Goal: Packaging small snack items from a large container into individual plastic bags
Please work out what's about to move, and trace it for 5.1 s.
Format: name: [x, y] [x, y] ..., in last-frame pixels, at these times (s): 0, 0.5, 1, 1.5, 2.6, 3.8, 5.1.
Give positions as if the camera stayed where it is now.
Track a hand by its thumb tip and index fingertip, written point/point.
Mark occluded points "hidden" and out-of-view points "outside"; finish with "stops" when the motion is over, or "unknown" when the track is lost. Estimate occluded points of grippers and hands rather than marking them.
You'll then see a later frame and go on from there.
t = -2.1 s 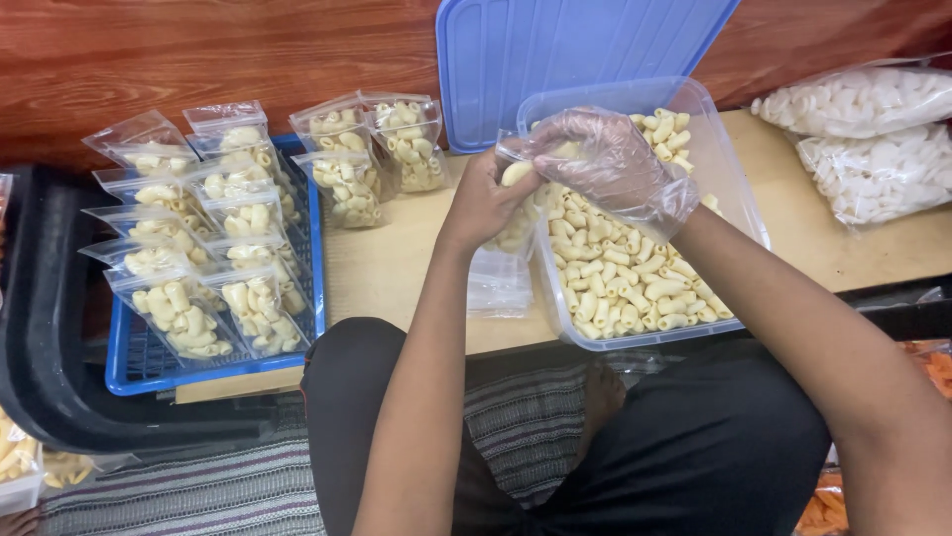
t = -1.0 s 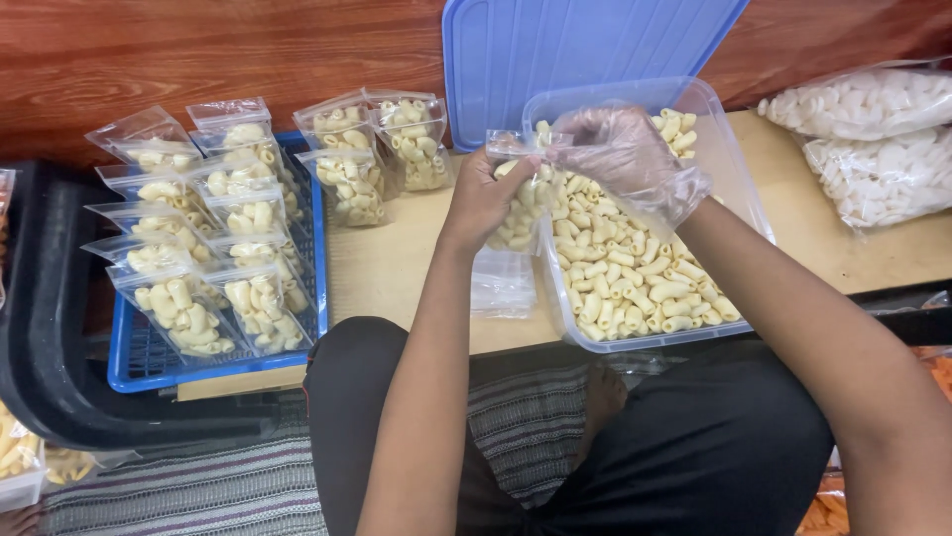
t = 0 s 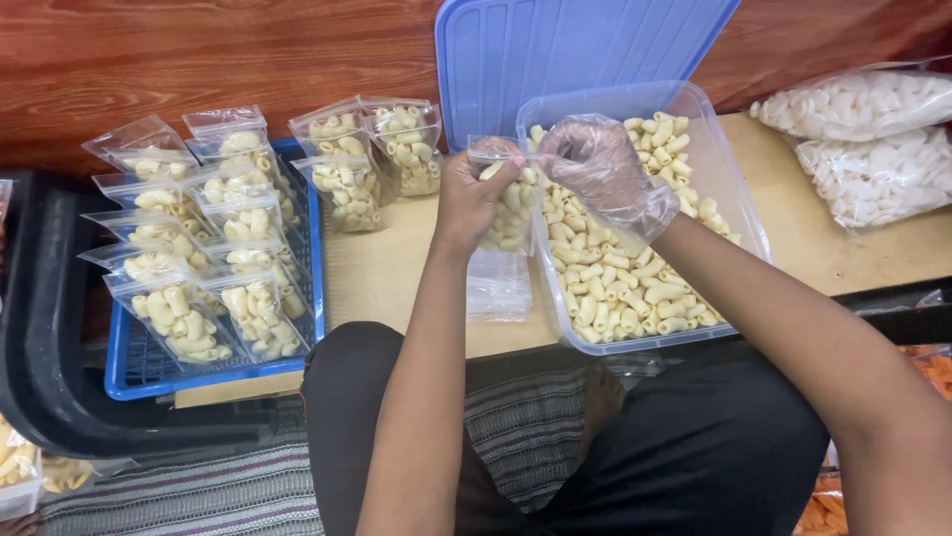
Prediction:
left hand: [526, 160]/[521, 156] [526, 161]/[524, 152] [529, 167]/[529, 159] [519, 158]/[520, 153] [516, 158]/[514, 161] [509, 155]/[510, 161] [487, 153]/[478, 149]

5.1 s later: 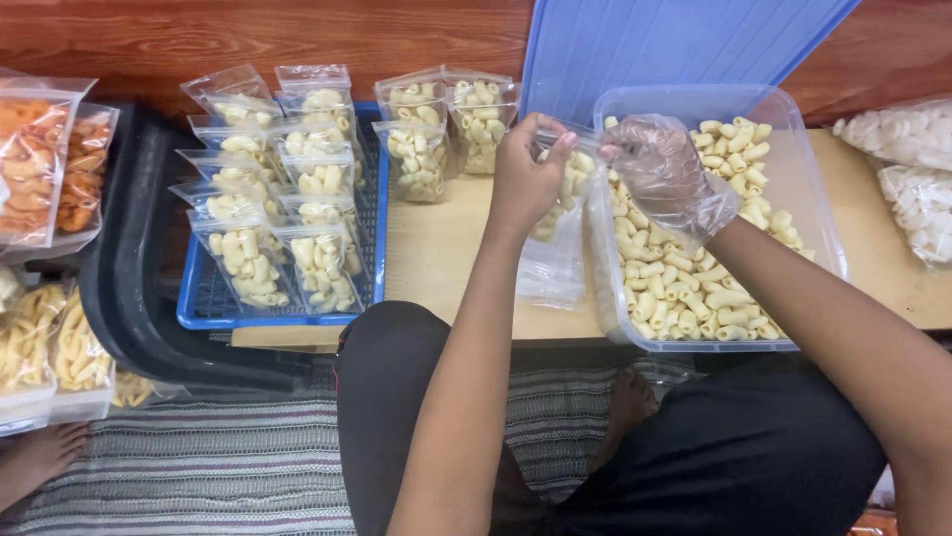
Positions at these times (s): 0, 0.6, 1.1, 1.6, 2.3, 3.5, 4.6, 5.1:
small zip bag filled with pale tube snacks: [565, 182] [472, 144] [468, 157] [465, 157] [465, 157] [464, 155] [470, 162] [470, 162]
left hand: [569, 136]/[560, 131] [504, 190]/[482, 209] [498, 215]/[489, 211] [500, 223]/[493, 212] [496, 227]/[494, 214] [490, 230]/[488, 217] [467, 225]/[466, 225] [454, 226]/[446, 236]
right hand: [595, 145]/[597, 144] [524, 133]/[523, 150] [510, 125]/[503, 138] [496, 121]/[493, 125] [497, 121]/[499, 124] [493, 111]/[492, 112] [500, 99]/[493, 92] [430, 107]/[435, 117]

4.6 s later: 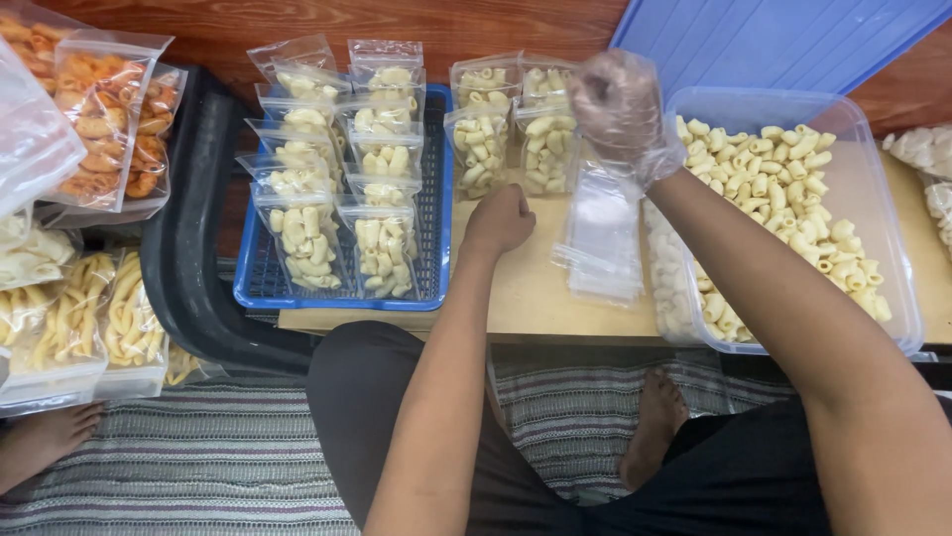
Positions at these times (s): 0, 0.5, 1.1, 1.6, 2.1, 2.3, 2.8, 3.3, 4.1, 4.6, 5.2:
small clear zip bag: [602, 225] [602, 225] [602, 225] [602, 225] [602, 225] [602, 225] [611, 226] [633, 208] [745, 171] [931, 166] [901, 166]
left hand: [523, 216]/[522, 216] [510, 216]/[502, 225] [509, 209]/[502, 212] [535, 223]/[511, 227] [588, 237]/[556, 231] [598, 245]/[561, 235] [584, 239]/[570, 232] [570, 227]/[572, 222] [710, 211]/[645, 95] [749, 204]/[744, 94] [776, 211]/[764, 109]
right hand: [591, 88]/[586, 79] [500, 92]/[506, 103] [488, 105]/[508, 102] [499, 95]/[514, 97] [615, 151]/[609, 159] [595, 186]/[602, 164] [587, 224]/[590, 201] [620, 186]/[629, 180] [674, 155]/[671, 160] [791, 114]/[750, 124] [753, 162]/[760, 138]

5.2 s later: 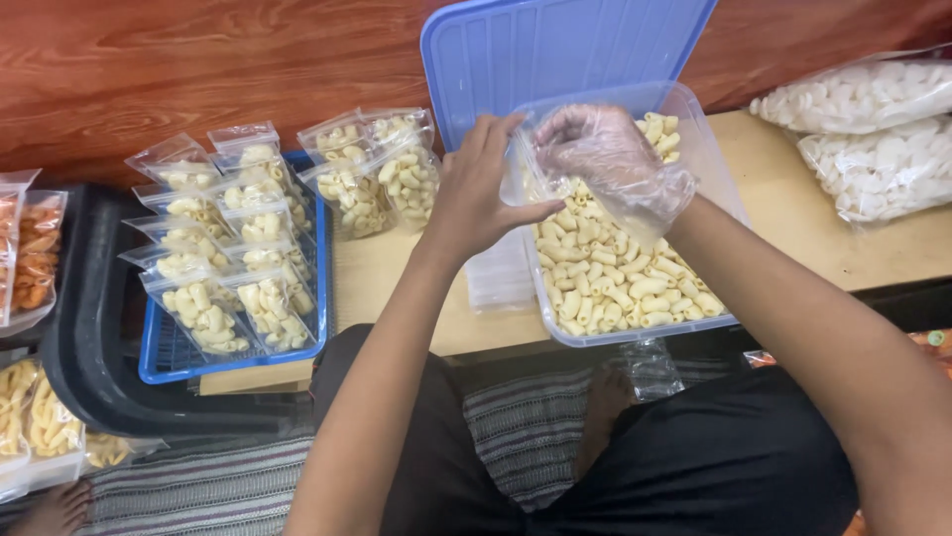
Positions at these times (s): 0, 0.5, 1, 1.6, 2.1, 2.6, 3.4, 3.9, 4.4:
small clear zip bag: [527, 168] [546, 168] [535, 173] [541, 169] [544, 168] [546, 169] [549, 191] stops
left hand: [566, 206]/[529, 120] [564, 202]/[531, 137] [566, 211]/[535, 122] [575, 214]/[548, 134] [574, 212]/[547, 136] [574, 214]/[549, 145] [575, 226]/[555, 147] [571, 230]/[551, 147] [555, 223]/[544, 143]
right hand: [540, 166]/[536, 145] [542, 122]/[533, 143] [572, 158]/[564, 152] [549, 146]/[535, 143] [550, 159]/[530, 148] [546, 150]/[537, 141] [539, 198]/[537, 191] [536, 179]/[542, 185] [544, 211]/[542, 205]

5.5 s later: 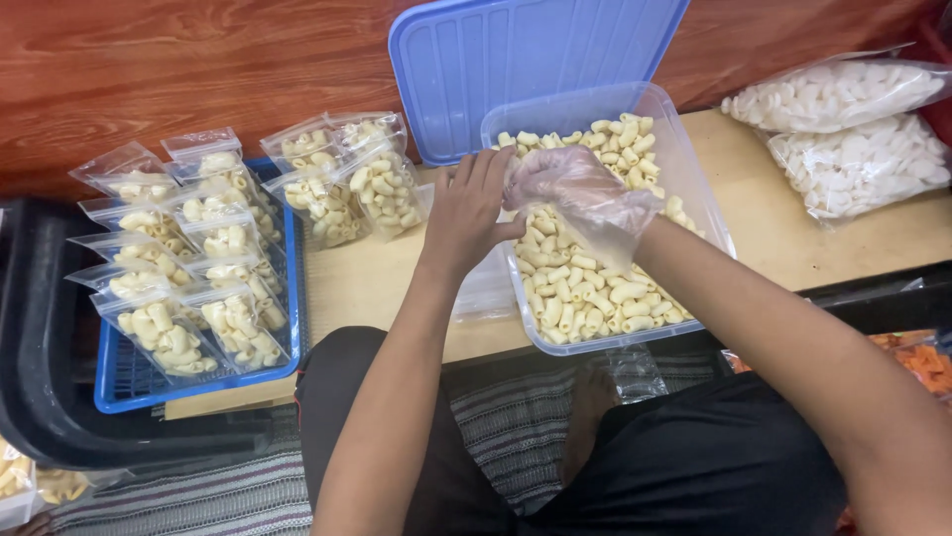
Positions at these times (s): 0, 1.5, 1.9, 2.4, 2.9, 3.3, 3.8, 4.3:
small clear zip bag: [521, 183] [526, 195] [519, 183] [504, 189] [527, 176] [527, 189] [526, 199] [528, 204]
left hand: [519, 217]/[511, 151] [527, 228]/[521, 172] [519, 226]/[504, 180] [500, 230]/[483, 179] [536, 228]/[524, 148] [535, 221]/[522, 159] [535, 240]/[523, 168] [534, 241]/[527, 173]
right hand: [507, 194]/[498, 188] [506, 221]/[490, 211] [506, 199]/[488, 185] [516, 189]/[499, 171] [508, 209]/[489, 190] [557, 194]/[546, 182] [601, 286]/[594, 219] [592, 249]/[556, 220]

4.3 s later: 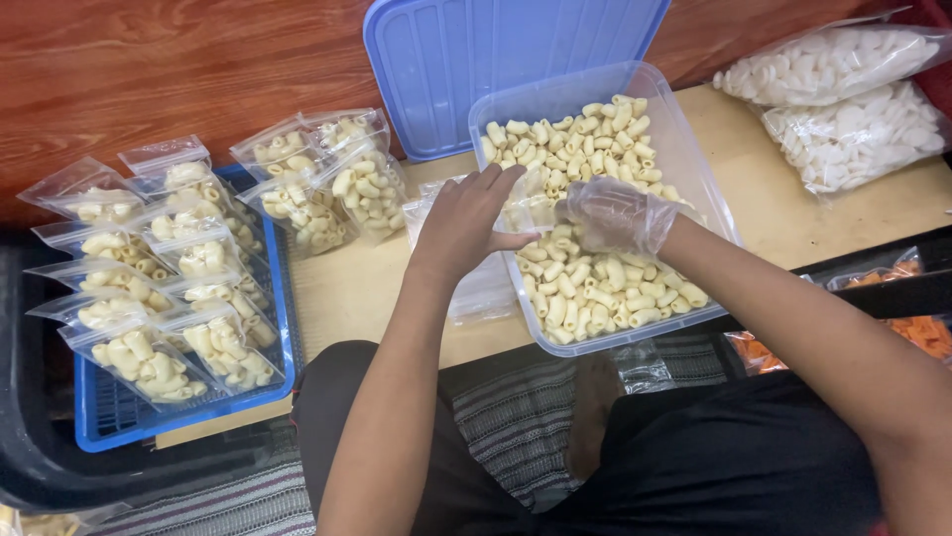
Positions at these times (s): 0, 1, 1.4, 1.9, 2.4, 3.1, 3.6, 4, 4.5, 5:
small clear zip bag: [525, 204] [559, 211] [570, 207] [548, 209] [531, 217] [533, 209] [534, 197] stops
handful of pale tube snacks: [573, 213] [590, 207] [587, 207] [546, 216] [523, 222] hidden hidden hidden hidden hidden
handful of pale tube snacks: hidden hidden hidden hidden hidden [571, 224] [584, 180] [568, 179] [555, 188] [552, 192]
left hand: [534, 243]/[522, 171] [558, 249]/[549, 172] [561, 255]/[549, 183] [557, 248]/[533, 181] [528, 258]/[527, 184] [530, 249]/[528, 178] [537, 234]/[526, 166] [546, 236]/[530, 161] stops
right hand: [591, 244]/[552, 216] [577, 242]/[571, 215] [594, 247]/[569, 184] [575, 209]/[560, 180] [591, 257]/[562, 189] [573, 246]/[567, 236] [576, 197]/[563, 179] [553, 195]/[548, 166] [565, 199]/[543, 157] [554, 209]/[534, 158]

